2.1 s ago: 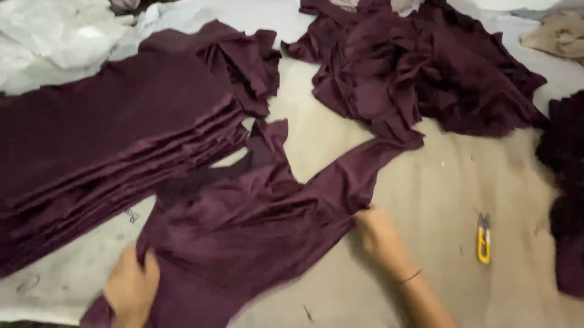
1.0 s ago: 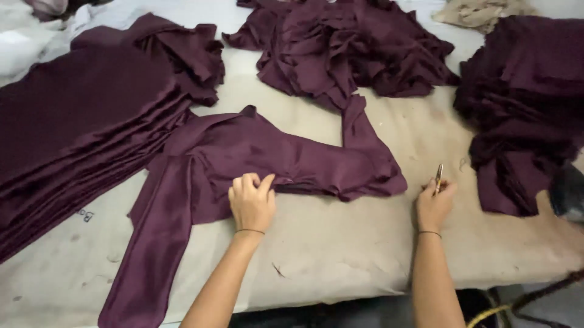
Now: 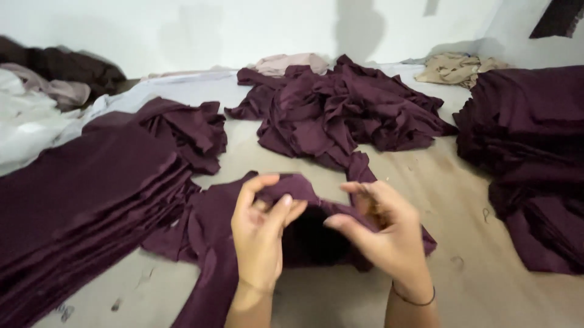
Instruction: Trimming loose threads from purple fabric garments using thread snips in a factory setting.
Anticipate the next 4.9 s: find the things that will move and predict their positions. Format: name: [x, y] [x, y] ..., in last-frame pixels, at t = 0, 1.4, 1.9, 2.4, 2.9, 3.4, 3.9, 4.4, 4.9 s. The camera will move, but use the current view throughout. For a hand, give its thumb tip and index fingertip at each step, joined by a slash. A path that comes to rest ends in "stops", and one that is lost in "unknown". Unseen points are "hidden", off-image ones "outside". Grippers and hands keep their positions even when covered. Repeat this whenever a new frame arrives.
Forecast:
purple satin garment: [292, 223] [296, 214] [303, 214] [305, 217] [307, 219] [307, 217] [320, 227] [317, 216] [309, 219]
yellow thread snips: [376, 211] [344, 194] [335, 198] [338, 203] [339, 201] [377, 193] [361, 203] [349, 226] [363, 192]
left hand: [289, 197]/[279, 182] [295, 190]/[306, 182] [303, 194]/[316, 184] [305, 197]/[321, 188] [308, 197]/[324, 188] [302, 197]/[315, 203] [320, 214]/[328, 214] [318, 209]/[326, 204] [307, 199]/[319, 189]
right hand: [330, 218]/[345, 179] [337, 195]/[342, 176] [332, 196]/[334, 183] [333, 201]/[336, 186] [336, 201]/[338, 185] [350, 197]/[354, 162] [338, 195]/[337, 211] [346, 206]/[333, 199] [357, 191]/[350, 165]

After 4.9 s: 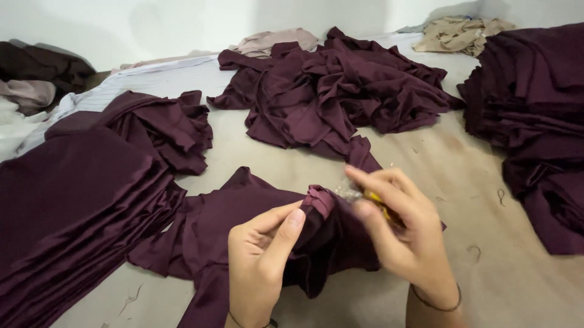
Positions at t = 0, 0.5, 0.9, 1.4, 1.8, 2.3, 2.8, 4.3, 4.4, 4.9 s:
purple satin garment: [306, 239] [311, 239] [312, 239] [304, 241] [286, 233] [281, 238] [283, 237] [287, 222] stops
yellow thread snips: [370, 198] [344, 207] [343, 202] [356, 211] [397, 167] [339, 208] [388, 184] [385, 179] [387, 181] [391, 173]
left hand: [301, 215]/[315, 199] [307, 220]/[320, 203] [309, 218]/[321, 200] [289, 209]/[305, 207] [212, 194]/[224, 194] [213, 199]/[224, 194] [195, 197]/[214, 197] [223, 193]/[205, 178] [224, 194]/[205, 177] [222, 190]/[221, 175]
right hand: [362, 201]/[352, 168] [342, 214]/[347, 192] [346, 207]/[348, 194] [324, 225]/[341, 211] [347, 185]/[385, 166] [317, 219]/[334, 225] [376, 190]/[373, 201] [383, 156]/[376, 166] [386, 156]/[378, 166] [377, 161]/[380, 173]

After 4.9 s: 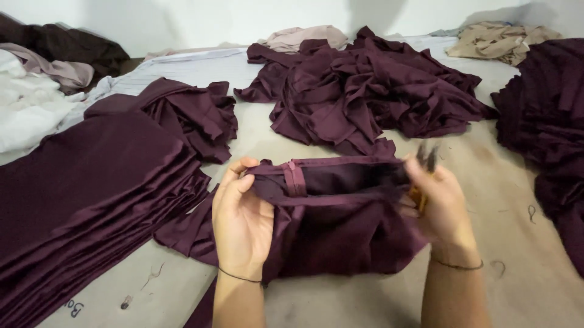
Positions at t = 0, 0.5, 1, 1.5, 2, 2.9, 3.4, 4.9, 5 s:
purple satin garment: [310, 219] [311, 234] [320, 238] [320, 239] [322, 240] [330, 223] [310, 235] [328, 233] [329, 232]
yellow thread snips: [422, 178] [359, 209] [376, 219] [367, 196] [356, 208] [384, 176] [358, 205] [375, 190] [375, 191]
left hand: [253, 180]/[252, 165] [279, 178]/[278, 161] [322, 192]/[321, 203] [314, 191]/[319, 200] [319, 196]/[319, 205] [361, 226]/[338, 194] [286, 166]/[296, 170] [336, 192]/[346, 192] [338, 194]/[348, 193]
right hand: [407, 164]/[410, 177] [324, 215]/[335, 215] [333, 204]/[344, 209] [365, 204]/[352, 190] [344, 215]/[348, 203] [360, 180]/[374, 194] [326, 208]/[336, 194] [364, 194]/[370, 178] [364, 195]/[369, 179]

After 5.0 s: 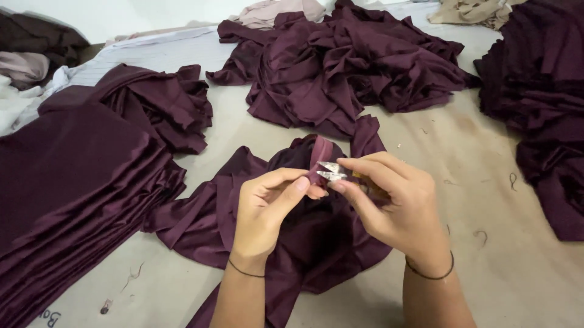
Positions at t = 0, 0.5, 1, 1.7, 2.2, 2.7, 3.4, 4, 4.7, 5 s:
purple satin garment: [301, 223] [309, 228] [306, 229] [316, 233] [304, 235] [312, 237] [307, 237] [310, 241] [316, 243] [303, 235]
yellow thread snips: [347, 176] [353, 171] [369, 153] [348, 160] [350, 178] [358, 185] [356, 167] [364, 170] [362, 168] [354, 177]
left hand: [308, 181]/[320, 180] [322, 189]/[324, 183] [310, 194]/[305, 192] [325, 185]/[326, 185] [302, 174]/[303, 178] [310, 188]/[310, 190] [309, 187]/[315, 188] [316, 189]/[325, 189] [326, 200]/[331, 205] [300, 181]/[309, 180]
right hand: [335, 181]/[340, 163] [331, 170]/[335, 181] [337, 150]/[354, 172] [320, 158]/[338, 182] [332, 181]/[335, 158] [338, 189]/[340, 178] [354, 168]/[342, 166] [343, 174]/[348, 184] [341, 177]/[352, 191] [355, 173]/[335, 150]

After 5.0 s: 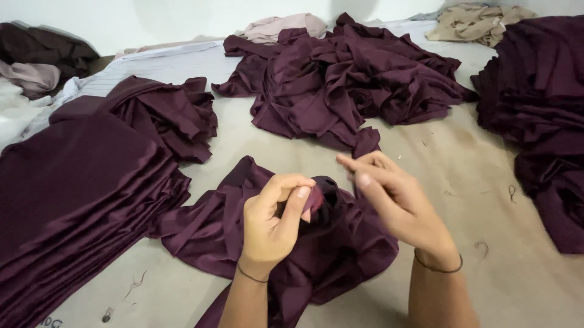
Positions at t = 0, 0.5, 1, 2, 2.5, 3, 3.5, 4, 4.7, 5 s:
purple satin garment: [306, 241] [310, 246] [307, 244] [315, 251] [319, 252] [311, 246] [310, 247] [309, 246] [291, 221] [316, 247]
yellow thread snips: [355, 186] [342, 202] [351, 192] [368, 197] [360, 213] [378, 180] [349, 193] [339, 193] [350, 173] [353, 184]
left hand: [303, 189]/[312, 187] [305, 194]/[314, 190] [298, 191]/[307, 188] [330, 205]/[335, 202] [328, 209]/[332, 205] [310, 192]/[315, 193] [309, 190]/[315, 191] [305, 189]/[307, 187] [365, 274]/[332, 287] [323, 202]/[313, 192]
right hand: [356, 182]/[337, 160] [333, 204]/[324, 195] [340, 195]/[333, 191] [331, 199]/[333, 209] [333, 212]/[344, 222] [354, 181]/[346, 161] [330, 202]/[331, 188] [317, 208]/[315, 171] [349, 189]/[329, 183] [353, 197]/[328, 186]

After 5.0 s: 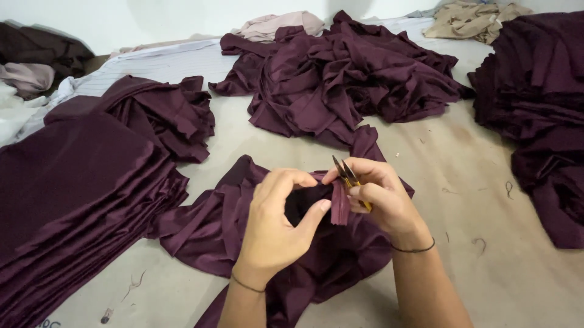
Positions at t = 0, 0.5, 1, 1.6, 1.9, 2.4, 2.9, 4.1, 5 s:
yellow thread snips: [352, 182] [349, 173] [363, 172] [360, 182] [366, 181] [365, 179] [357, 177] [366, 177] [370, 217]
left hand: [322, 201]/[312, 191] [317, 188]/[313, 188] [310, 187]/[301, 193] [317, 194]/[314, 179] [312, 191]/[313, 182] [312, 197]/[316, 186] [314, 194]/[318, 198] [303, 182]/[306, 182] [309, 184]/[312, 182]
right hand: [352, 196]/[327, 185] [346, 188]/[326, 168] [334, 192]/[333, 172] [333, 190]/[330, 178] [338, 184]/[336, 174] [344, 178]/[348, 199] [336, 180]/[344, 203] [342, 180]/[338, 189] [346, 215]/[356, 204]

